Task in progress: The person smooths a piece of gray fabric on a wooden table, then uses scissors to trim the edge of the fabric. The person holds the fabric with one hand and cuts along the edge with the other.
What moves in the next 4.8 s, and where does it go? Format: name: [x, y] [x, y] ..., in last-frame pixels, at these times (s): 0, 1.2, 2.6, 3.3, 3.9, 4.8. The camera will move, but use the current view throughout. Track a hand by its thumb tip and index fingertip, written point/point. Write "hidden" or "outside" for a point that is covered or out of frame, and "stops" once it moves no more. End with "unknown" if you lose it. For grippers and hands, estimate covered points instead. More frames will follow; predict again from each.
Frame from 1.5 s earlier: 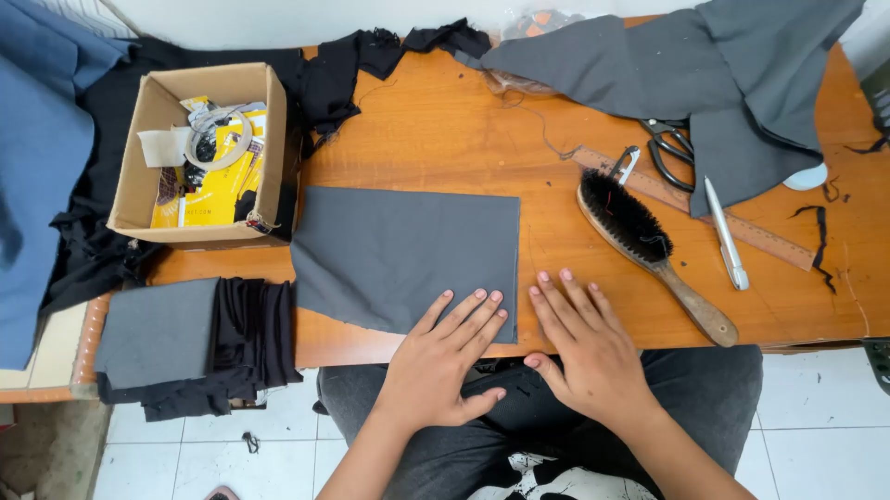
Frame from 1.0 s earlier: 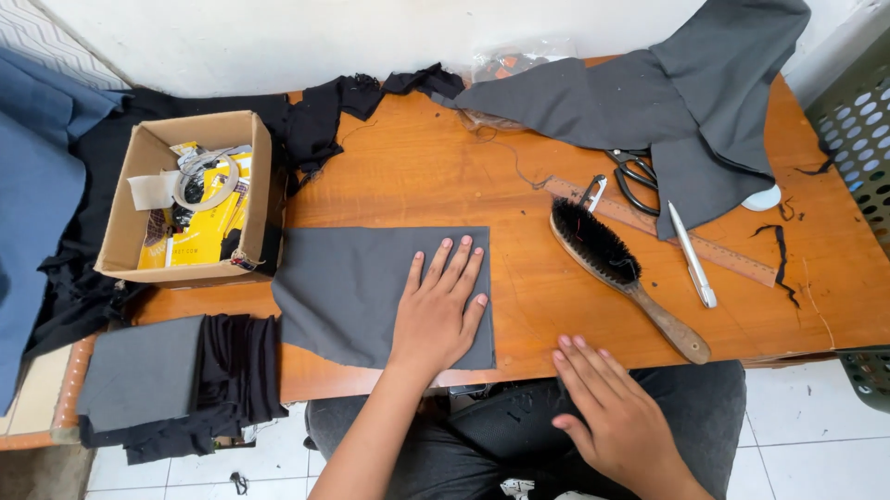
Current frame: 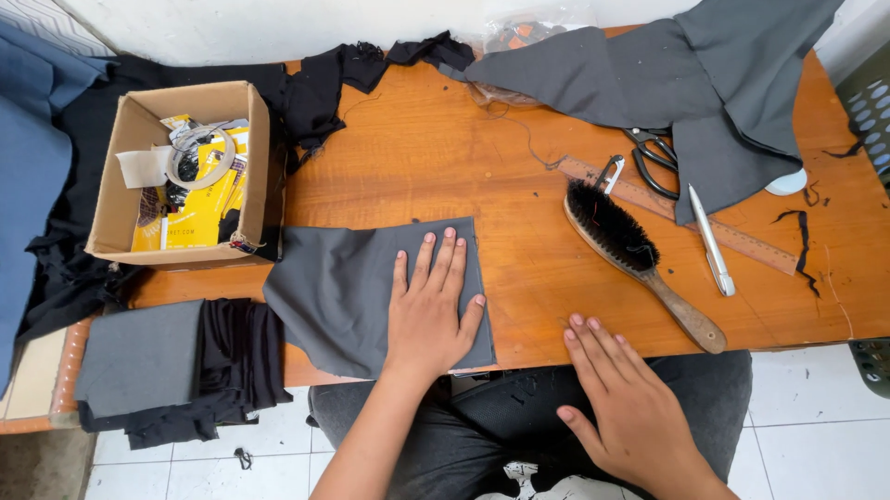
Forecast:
gray rectangular fabric piece: [373, 296] [356, 304] [400, 294] [389, 304] [389, 303] [385, 288]
left hand: [480, 295]/[460, 241] [454, 309]/[455, 258] [476, 363]/[491, 341] [459, 349]/[469, 336] [468, 371]/[491, 331] [432, 302]/[456, 274]
right hand: [557, 405]/[567, 332] [494, 344]/[494, 319] [540, 302]/[537, 321] [587, 332]/[594, 301] [503, 373]/[499, 377] [521, 270]/[520, 271]

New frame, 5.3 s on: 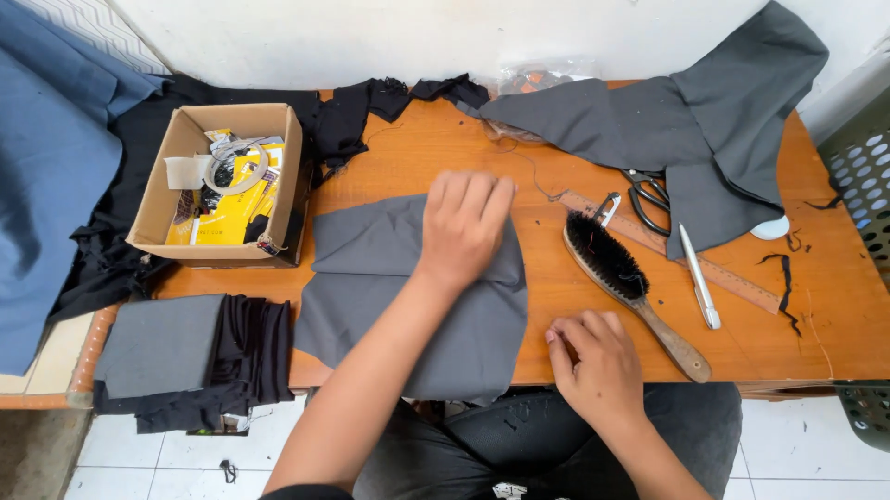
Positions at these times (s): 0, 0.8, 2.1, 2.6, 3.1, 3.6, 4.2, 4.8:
gray rectangular fabric piece: [410, 299] [410, 285] [401, 270] [398, 268] [385, 250] [393, 242] [395, 243] [410, 261]
left hand: [511, 182]/[501, 189] [494, 305]/[510, 261] [491, 312]/[504, 267] [493, 306]/[499, 261] [478, 260]/[479, 218] [466, 277]/[471, 263] [495, 350]/[485, 272] [513, 405]/[515, 306]
right hand: [553, 335]/[552, 338] [548, 346]/[550, 356] [535, 329]/[536, 331] [566, 363]/[562, 361] [575, 414]/[573, 413] [582, 362]/[574, 371] [609, 343]/[603, 353] [646, 442]/[636, 464]

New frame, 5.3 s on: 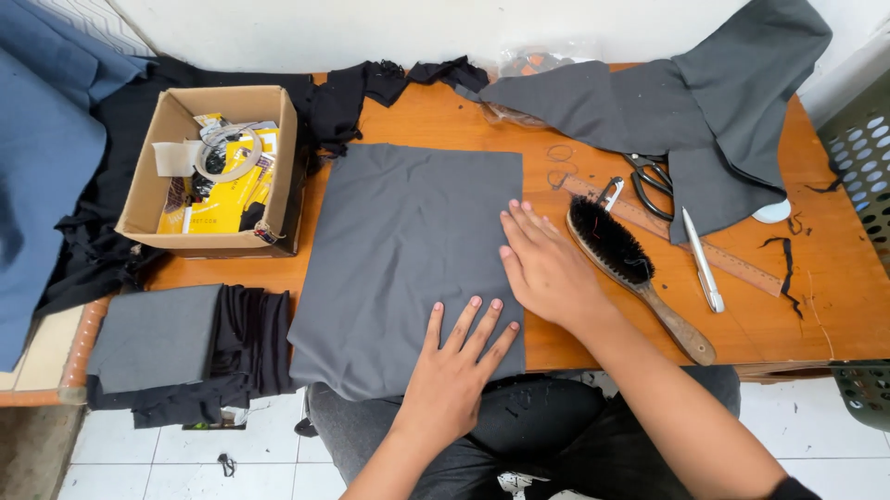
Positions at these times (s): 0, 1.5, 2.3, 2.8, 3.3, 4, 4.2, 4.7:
small thread snips: [609, 193] [609, 193] [609, 193] [609, 193] [608, 202] [662, 402] [601, 401] [594, 398]
left hand: [471, 387]/[516, 324] [515, 489]/[473, 481] [523, 429]/[522, 430] [511, 407]/[513, 391] [525, 356]/[535, 371] [510, 385]/[537, 400] [503, 381]/[517, 413] [531, 375]/[528, 408]
right hand: [505, 249]/[504, 214] [754, 390]/[741, 361] [780, 348]/[783, 330] [720, 284]/[713, 267] [617, 212]/[601, 203] [618, 390]/[614, 388] [562, 396]/[549, 381] [553, 393]/[545, 391]

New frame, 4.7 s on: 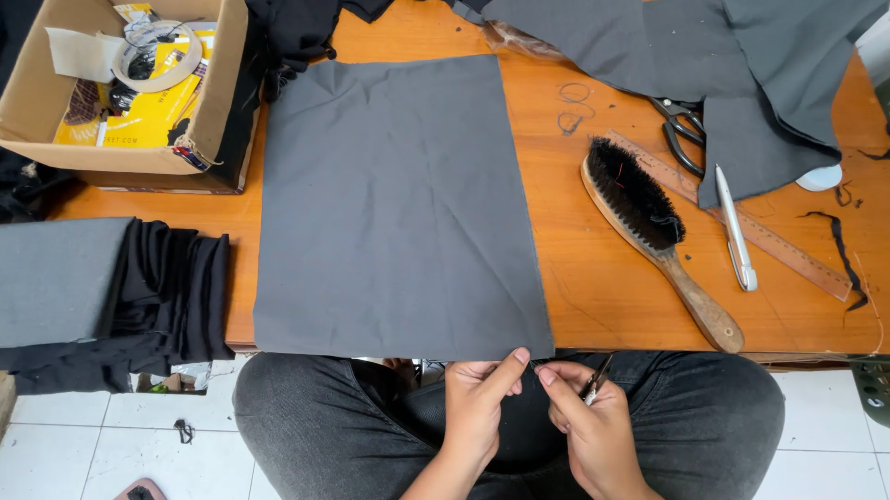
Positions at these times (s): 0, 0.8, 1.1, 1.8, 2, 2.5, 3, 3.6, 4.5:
gray rectangular fabric piece: [398, 211] [401, 211] [399, 208] [397, 217] [397, 216] [397, 219] [398, 211] [396, 224] [406, 227]
small thread snips: [595, 382] [567, 417] [582, 388] [625, 377] [551, 297] [488, 245] [487, 244] [473, 231] [423, 245]
left hand: [524, 351]/[518, 391] [528, 371]/[531, 368] [530, 378]/[534, 366] [524, 381]/[526, 387] [526, 386]/[530, 388] [529, 403]/[530, 414] [509, 448]/[508, 464] [473, 414]/[449, 378] [443, 446]/[446, 458]
right hand: [548, 374]/[539, 371] [530, 414]/[529, 411] [594, 384]/[586, 422] [603, 379]/[614, 402] [528, 300]/[539, 282] [492, 248]/[513, 255] [491, 247]/[512, 255] [476, 234]/[485, 234] [427, 246]/[445, 251]

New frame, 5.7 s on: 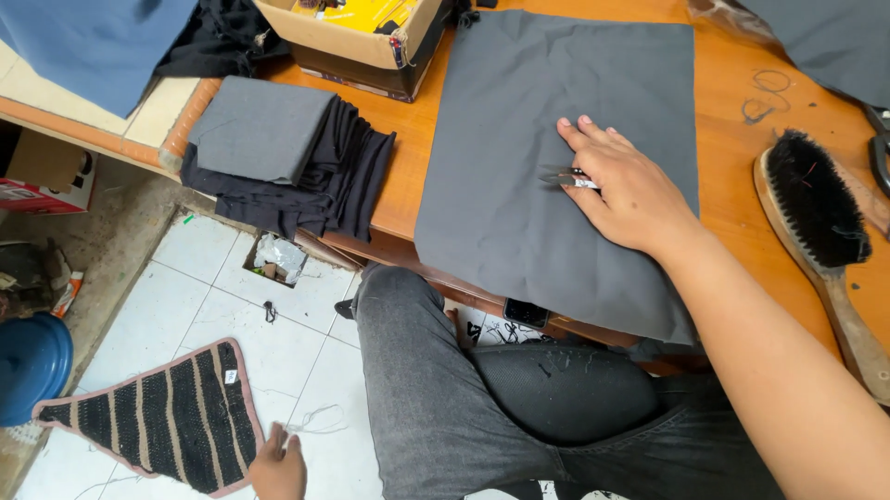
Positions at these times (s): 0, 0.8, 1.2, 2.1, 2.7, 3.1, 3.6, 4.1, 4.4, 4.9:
gray rectangular fabric piece: [559, 164] [578, 135] [579, 149] [577, 158] [577, 156] [581, 157] [580, 158] [582, 148] [582, 148] [607, 173]
small thread snips: [570, 178] [632, 169] [610, 189] [606, 191] [607, 190] [607, 190] [607, 190] [693, 171] [870, 298] [725, 423]
left hand: [294, 437]/[277, 424] [610, 319]/[621, 318] [581, 327]/[598, 344] [603, 348]/[607, 345] [604, 374]/[606, 374] [563, 415]/[565, 422] [312, 416]/[320, 412] [343, 384]/[322, 373] [562, 336]/[573, 326] [658, 352]/[661, 362]
right hand: [570, 183]/[587, 195] [631, 177]/[655, 181] [611, 193]/[638, 194] [609, 196]/[635, 199] [609, 195]/[636, 198] [602, 195]/[639, 200] [602, 194]/[639, 202] [680, 153]/[711, 171] outside/[818, 307] [738, 414]/[693, 426]

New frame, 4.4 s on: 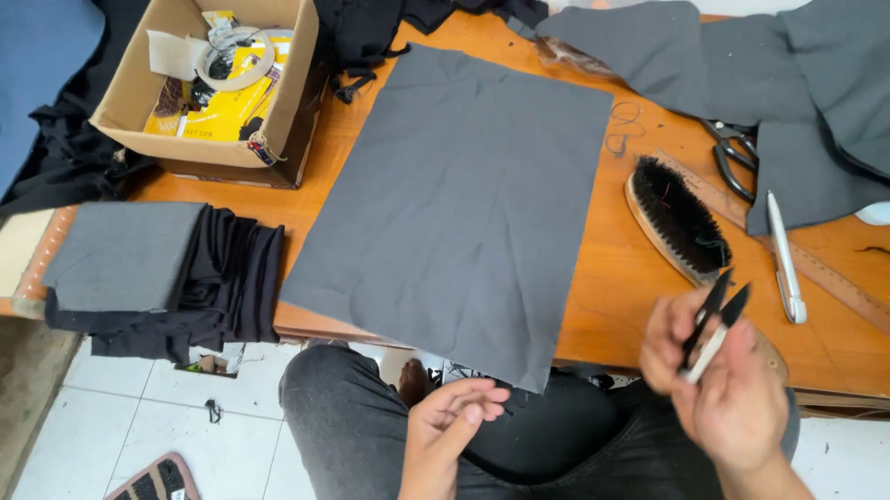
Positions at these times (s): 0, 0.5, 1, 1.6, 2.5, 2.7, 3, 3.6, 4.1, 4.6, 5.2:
gray rectangular fabric piece: [456, 215] [482, 235] [486, 236] [498, 231] [517, 227] [516, 228] [518, 229] [520, 230] stops
small thread snips: [712, 329] [652, 445] [621, 470] [621, 453] [617, 446] stops
left hand: [479, 402]/[489, 386] [572, 396]/[578, 403] [574, 385]/[569, 403] [611, 399]/[605, 405] [617, 400]/[606, 441] [615, 400]/[607, 445] [617, 402]/[609, 445] [615, 404]/[616, 442] [615, 408]/[611, 453] [618, 411]/[613, 455] [618, 415]/[611, 458]
right hand: [732, 318]/[678, 341] [660, 435]/[626, 455] [631, 443]/[601, 475] [633, 444]/[600, 474] [630, 434]/[598, 475] [628, 432]/[598, 475] [627, 432]/[600, 474] [625, 434]/[599, 477] [625, 432]/[599, 477] [626, 429]/[598, 477] [628, 433]/[598, 492]

